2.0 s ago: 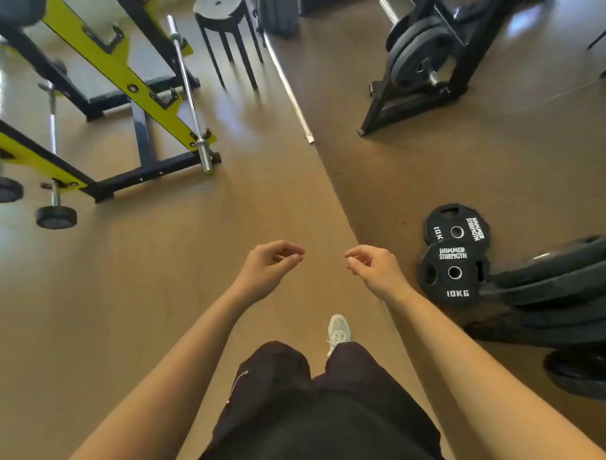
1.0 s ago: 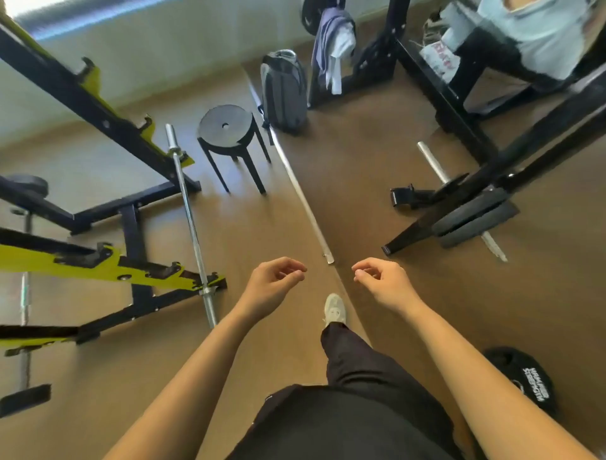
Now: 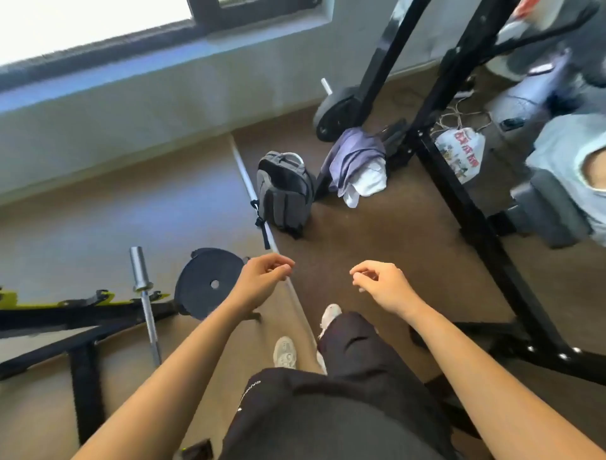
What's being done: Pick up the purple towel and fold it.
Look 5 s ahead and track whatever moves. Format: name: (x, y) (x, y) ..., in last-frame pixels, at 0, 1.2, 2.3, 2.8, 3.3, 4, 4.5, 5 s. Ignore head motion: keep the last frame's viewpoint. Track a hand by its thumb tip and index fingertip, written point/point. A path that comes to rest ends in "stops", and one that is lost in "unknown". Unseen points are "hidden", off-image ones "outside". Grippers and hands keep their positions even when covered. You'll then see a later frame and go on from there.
purple towel: (354, 154) (354, 154) (281, 133) (284, 163) (273, 186) (260, 198) (265, 203) (252, 224)
left hand: (287, 267)/(294, 268) (348, 135)/(342, 131) (253, 51)/(249, 58) (225, 130)/(212, 129) (245, 144)/(245, 151) (243, 166)/(247, 165) (252, 181)/(254, 178) (248, 192)/(254, 187)
right hand: (358, 278)/(352, 278) (374, 123)/(375, 124) (341, 111)/(333, 113) (325, 129)/(323, 129) (291, 170)/(289, 181) (255, 187)/(251, 173) (257, 184)/(256, 184) (248, 193)/(246, 191)

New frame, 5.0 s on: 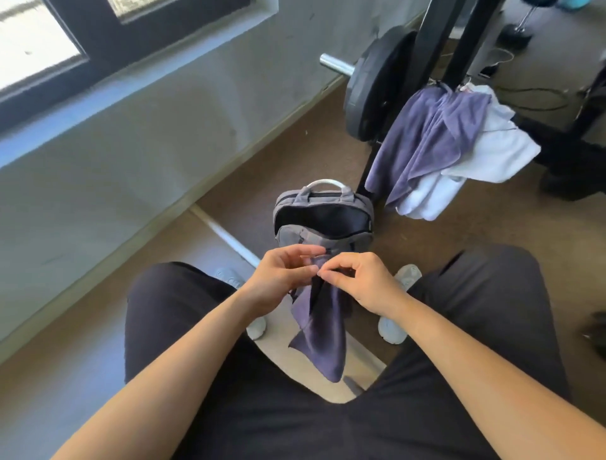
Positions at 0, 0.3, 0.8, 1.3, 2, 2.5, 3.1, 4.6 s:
purple towel: (321, 322) (325, 316) (324, 305) (354, 294) (366, 288) (368, 256) (344, 272) (323, 263)
left hand: (317, 269)/(324, 255) (320, 273)/(324, 263) (322, 276)/(322, 266) (316, 276)/(329, 274) (331, 291)/(339, 289) (312, 273)/(300, 277) (281, 271)/(267, 273) (257, 227)/(251, 232)
right hand: (324, 273)/(317, 269) (329, 276)/(326, 267) (332, 273)/(324, 264) (363, 248)/(355, 245) (374, 240)/(372, 234) (418, 203)/(414, 198) (408, 224)/(406, 219) (405, 223)/(402, 221)

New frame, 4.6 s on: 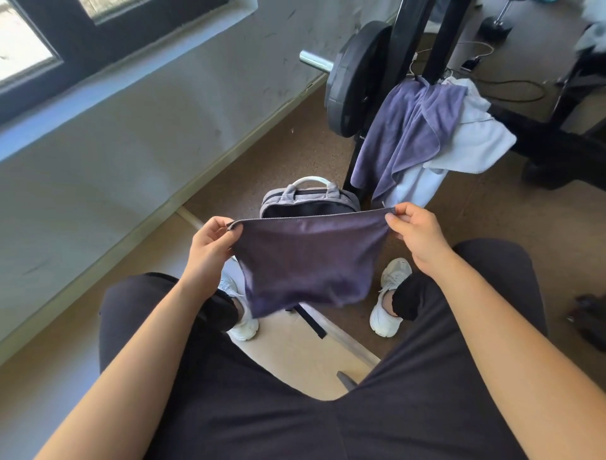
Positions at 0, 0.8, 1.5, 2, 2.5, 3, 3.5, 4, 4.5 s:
purple towel: (308, 259) (310, 267) (300, 286) (328, 265) (345, 243) (316, 243) (318, 246) (316, 260) (319, 274)
left hand: (241, 226)/(234, 231) (297, 242)/(285, 247) (311, 264)/(310, 254) (316, 300)/(313, 279) (299, 274)/(301, 273) (252, 211)/(265, 223) (247, 222)/(256, 236) (283, 230)/(285, 240) (299, 240)/(318, 234)
right hand: (388, 216)/(385, 214) (326, 242)/(330, 243) (319, 261)/(304, 224) (341, 230)/(341, 225) (393, 197)/(394, 203) (386, 204)/(386, 214) (377, 217)/(374, 220) (353, 224)/(352, 230) (301, 251)/(309, 241)

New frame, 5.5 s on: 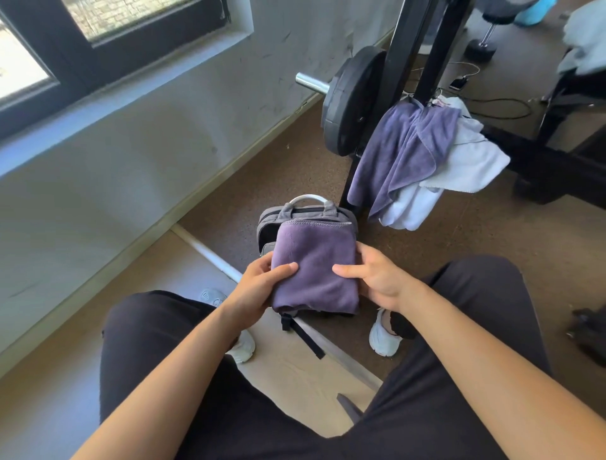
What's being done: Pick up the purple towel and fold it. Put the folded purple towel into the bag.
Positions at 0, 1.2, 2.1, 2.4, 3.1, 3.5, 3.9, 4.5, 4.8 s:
purple towel: (315, 267) (315, 296) (338, 244) (344, 195) (317, 260) (311, 266) (312, 270) (323, 254) hidden
gray backpack: (307, 217) (307, 217) (307, 217) (297, 230) (294, 231) (296, 226) (300, 230) (316, 226) (309, 231)
left hand: (299, 265)/(300, 259) (304, 302)/(289, 277) (303, 245)/(303, 230) (297, 240)/(296, 222) (313, 270)/(295, 221) (307, 266)/(293, 219) (309, 270)/(294, 221) (308, 235)/(310, 227) (361, 199)/(366, 202)
right hand: (331, 268)/(328, 245) (328, 298)/(322, 271) (352, 258)/(342, 241) (346, 209)/(350, 192) (331, 265)/(330, 257) (329, 270)/(323, 261) (322, 273)/(318, 251) (363, 205)/(361, 203) (415, 164)/(431, 153)

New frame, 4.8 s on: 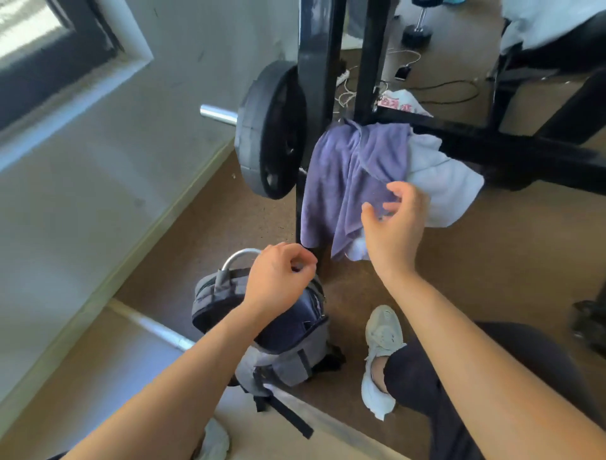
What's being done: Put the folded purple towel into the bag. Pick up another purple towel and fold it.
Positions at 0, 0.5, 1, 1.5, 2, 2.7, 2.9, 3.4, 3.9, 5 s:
purple towel: (352, 180) (350, 160) (322, 193) (301, 247) (275, 370) outside (257, 430) (271, 360) (263, 382) (256, 398)
left hand: (308, 265)/(315, 268) (396, 166)/(382, 182) (296, 150)/(304, 168) (270, 215)/(294, 216) (271, 350)/(285, 359) outside (209, 458)/(174, 455) (138, 405)/(139, 401) (167, 391)/(178, 410) (218, 407)/(231, 404)
right hand: (367, 207)/(384, 189) (404, 187)/(407, 159) (392, 185)/(413, 153) (387, 189)/(413, 155) (307, 256)/(304, 237) (253, 458)/(268, 456) (300, 406)/(314, 399) (331, 329)/(335, 330) (315, 349)/(317, 357) (249, 426)/(232, 417)

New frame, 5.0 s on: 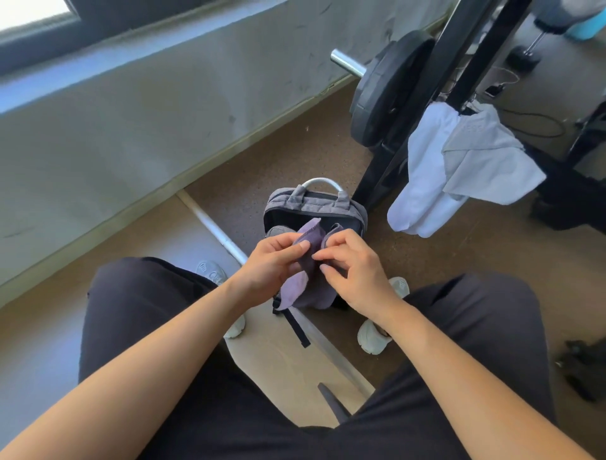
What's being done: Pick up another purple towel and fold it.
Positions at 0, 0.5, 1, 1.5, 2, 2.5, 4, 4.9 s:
purple towel: (311, 270) (310, 275) (309, 280) (315, 287) (345, 284) (355, 274) (322, 256) (314, 264)
left hand: (306, 246)/(316, 247) (306, 244)/(315, 244) (315, 258)/(322, 254) (318, 264)/(319, 248) (317, 275)/(320, 269) (349, 287)/(340, 268) (248, 216)/(246, 201) (252, 224)/(244, 237)
right hand: (324, 263)/(316, 252) (318, 267)/(320, 260) (316, 262)/(324, 256) (322, 256)/(322, 253) (354, 240)/(353, 232) (367, 243)/(367, 233) (413, 230)/(410, 232) (389, 247)/(388, 248)

